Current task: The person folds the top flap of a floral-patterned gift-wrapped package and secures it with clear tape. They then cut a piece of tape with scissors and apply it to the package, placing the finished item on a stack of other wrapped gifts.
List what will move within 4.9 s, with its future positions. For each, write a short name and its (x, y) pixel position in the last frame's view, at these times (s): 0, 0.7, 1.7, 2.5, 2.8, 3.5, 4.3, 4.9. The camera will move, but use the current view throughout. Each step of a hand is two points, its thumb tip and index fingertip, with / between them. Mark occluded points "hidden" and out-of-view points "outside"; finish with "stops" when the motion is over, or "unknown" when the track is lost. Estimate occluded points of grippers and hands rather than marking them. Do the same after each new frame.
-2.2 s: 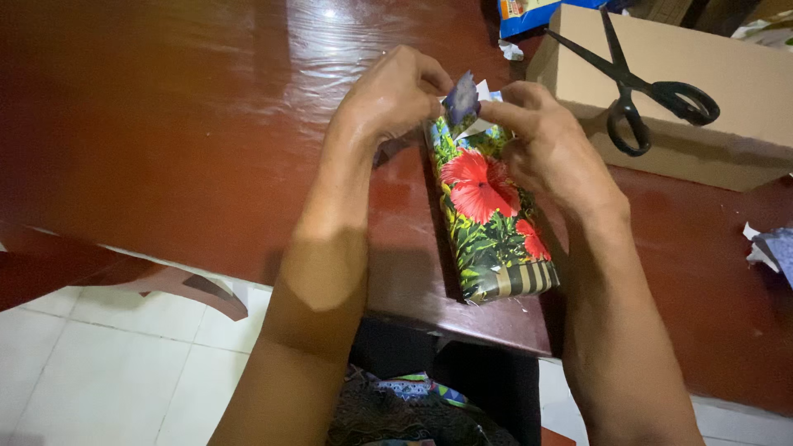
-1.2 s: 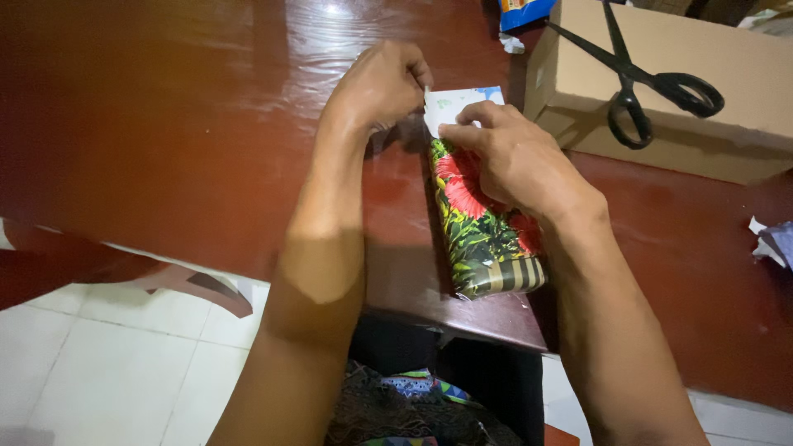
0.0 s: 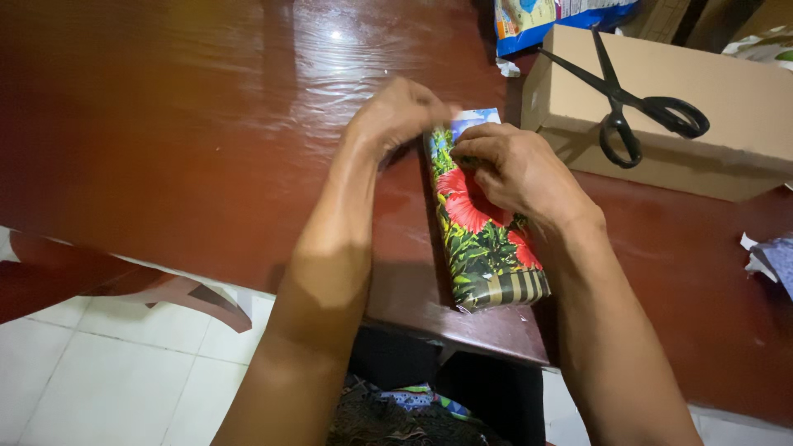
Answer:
hibiscus-patterned wrapped package: (478, 216) (481, 213) (481, 213) (486, 217) (489, 216) (490, 218) (483, 208) (474, 200)
left hand: (452, 116)/(441, 119) (447, 103)/(433, 121) (432, 102)/(430, 105) (467, 163)/(462, 97) (461, 147)/(458, 106) (456, 143)/(435, 101) (428, 94)/(406, 113) (446, 80)/(431, 113)
right hand: (485, 170)/(457, 149) (489, 171)/(457, 150) (495, 173)/(464, 151) (526, 150)/(508, 82) (528, 155)/(512, 90) (522, 160)/(499, 115) (539, 143)/(530, 97) (510, 292)/(538, 253)

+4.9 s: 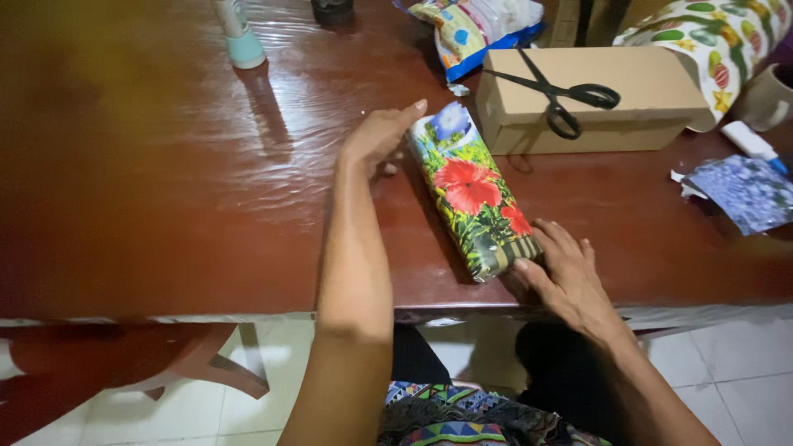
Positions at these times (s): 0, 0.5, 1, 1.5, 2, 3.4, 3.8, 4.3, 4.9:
hibiscus-patterned wrapped package: (472, 196) (501, 176) (571, 107) (535, 139) (539, 189) (485, 241) (483, 238) (543, 254) (656, 238)
left hand: (423, 105)/(414, 134) (435, 99)/(422, 97) (548, 159)/(554, 138) (467, 95)/(491, 59) (460, 109)/(470, 92) (423, 195)/(438, 174) (414, 191)/(433, 185) (460, 154)/(455, 173) (526, 171)/(511, 139)
right hand: (521, 268)/(533, 230) (576, 243)/(554, 216) (590, 206)/(576, 173) (582, 214)/(557, 190) (546, 209)/(568, 160) (492, 207)/(470, 160) (485, 217)/(464, 175) (484, 205)/(481, 165) (668, 239)/(668, 218)

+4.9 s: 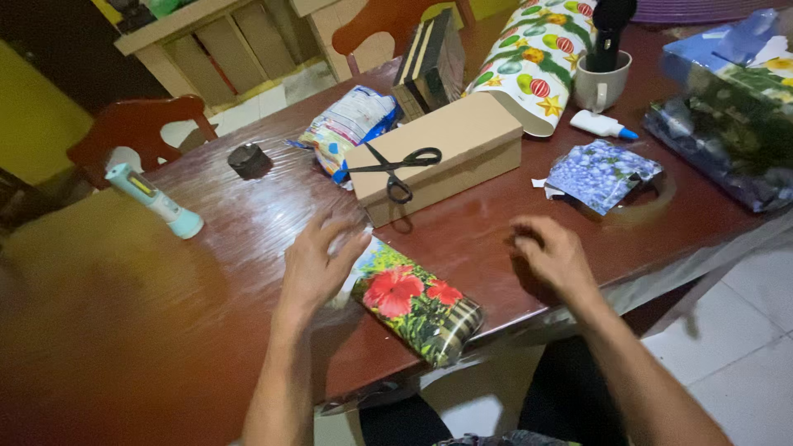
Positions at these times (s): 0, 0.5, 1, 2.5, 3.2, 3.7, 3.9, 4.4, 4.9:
black scissors: (392, 167) (405, 178) (504, 253) (768, 269) (750, 275) (699, 289) (590, 285) (480, 264) (419, 273)
roll of clear tape: (642, 198) (642, 198) (642, 198) (642, 198) (640, 193) (616, 138) (501, 127) (379, 219) (410, 308)
blue floral wrapping paper scrap: (601, 173) (601, 173) (601, 173) (607, 149) (466, 223) stops
left hand: (365, 242)/(353, 221) (390, 184)/(402, 168) (481, 247)/(477, 247) (567, 167)/(558, 169) (602, 228)/(602, 195) (574, 154)/(592, 147) (450, 135)/(480, 131) (326, 216)/(348, 252) (350, 308)/(398, 301)
right hand: (518, 238)/(514, 220) (523, 241)/(517, 223) (509, 267)/(503, 229) (759, 296)/(749, 267) (745, 305)/(730, 273) (693, 314)/(699, 265) (605, 314)/(594, 269) (496, 269)/(493, 240) (488, 310)/(453, 282)

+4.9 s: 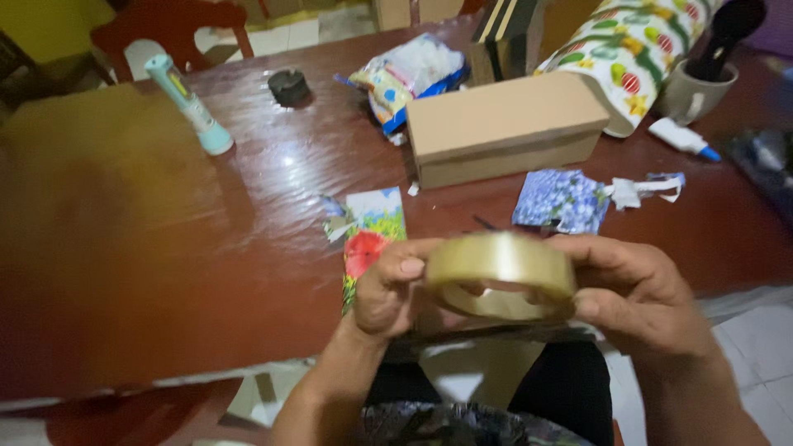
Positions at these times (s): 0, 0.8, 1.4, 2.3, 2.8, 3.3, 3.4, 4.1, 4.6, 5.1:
roll of clear tape: (501, 278) (520, 313) (548, 254) (515, 221) (545, 260) (540, 272) (540, 272) (525, 266) (519, 247) (497, 229)
left hand: (416, 262)/(464, 268) (447, 294)/(463, 306) (464, 238)/(518, 225) (451, 231)/(454, 191) (515, 283)/(532, 255) (515, 292)/(527, 278) (502, 285)/(524, 275) (457, 245)/(488, 246) (443, 218)/(480, 215) (427, 205)/(468, 184)
right hand: (578, 301)/(532, 262) (619, 353)/(571, 299) (588, 245)/(573, 189) (569, 255)/(571, 197) (611, 270)/(592, 220) (581, 299)/(579, 239) (600, 297)/(605, 222) (615, 271)/(574, 234) (590, 234)/(550, 218) (590, 259)/(549, 205)

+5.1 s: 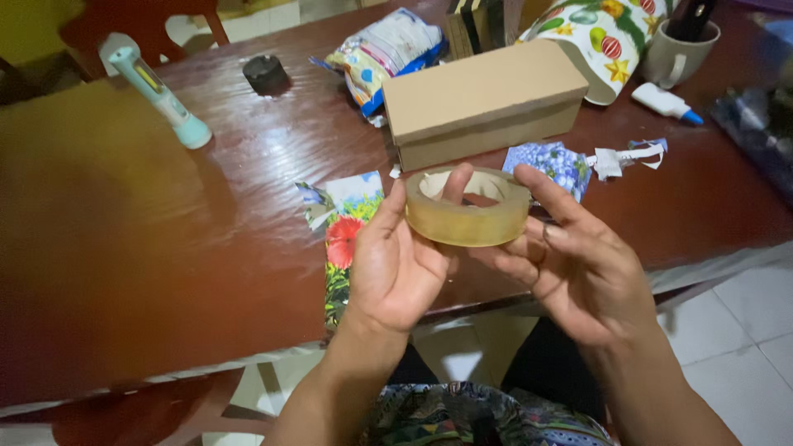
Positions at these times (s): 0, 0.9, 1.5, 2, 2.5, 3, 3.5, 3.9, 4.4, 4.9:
roll of clear tape: (467, 206) (488, 206) (483, 236) (473, 260) (477, 284) (471, 298) (471, 288) (471, 280) (471, 283) (483, 288)
left hand: (393, 185)/(435, 161) (438, 210)/(493, 196) (421, 227)/(452, 173) (387, 246)/(409, 197) (395, 283)/(442, 246) (446, 323)/(432, 197) (476, 317)/(452, 195) (429, 322)/(442, 266) (464, 312)/(470, 268) (412, 312)/(453, 266)
right hand: (557, 231)/(518, 178) (571, 263)/(556, 129) (557, 275)/(550, 154) (550, 304)/(543, 173) (550, 309)/(543, 184) (537, 312)/(524, 195) (525, 284)/(517, 183) (560, 270)/(522, 164) (503, 292)/(490, 200) (579, 278)/(527, 168)

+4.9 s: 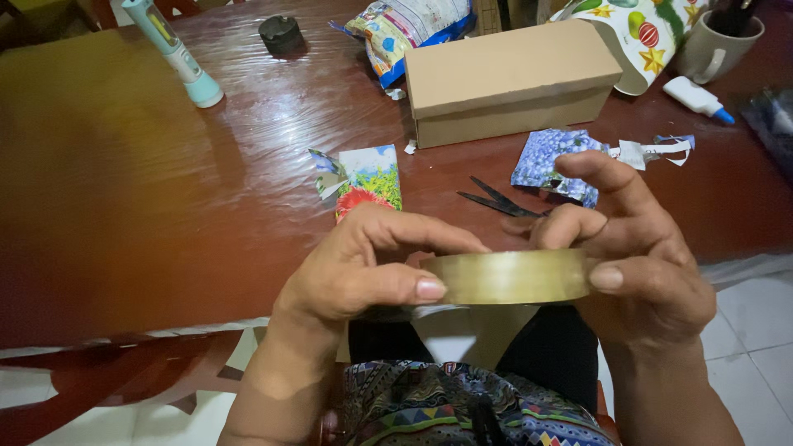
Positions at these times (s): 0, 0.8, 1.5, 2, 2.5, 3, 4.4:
roll of clear tape: (508, 276) (499, 270) (497, 249) (507, 260) (470, 252) (505, 264) (492, 263)
left hand: (431, 295)/(476, 252) (486, 282)/(494, 261) (408, 235)/(444, 219) (484, 262)/(493, 256) (368, 230)/(412, 232) (481, 264)/(487, 265) (452, 254)/(468, 259)
right hand: (613, 274)/(566, 154) (538, 283)/(542, 185) (611, 266)/(574, 161) (543, 270)/(529, 180) (579, 268)/(542, 166) (535, 274)/(509, 186) (533, 274)/(496, 244)

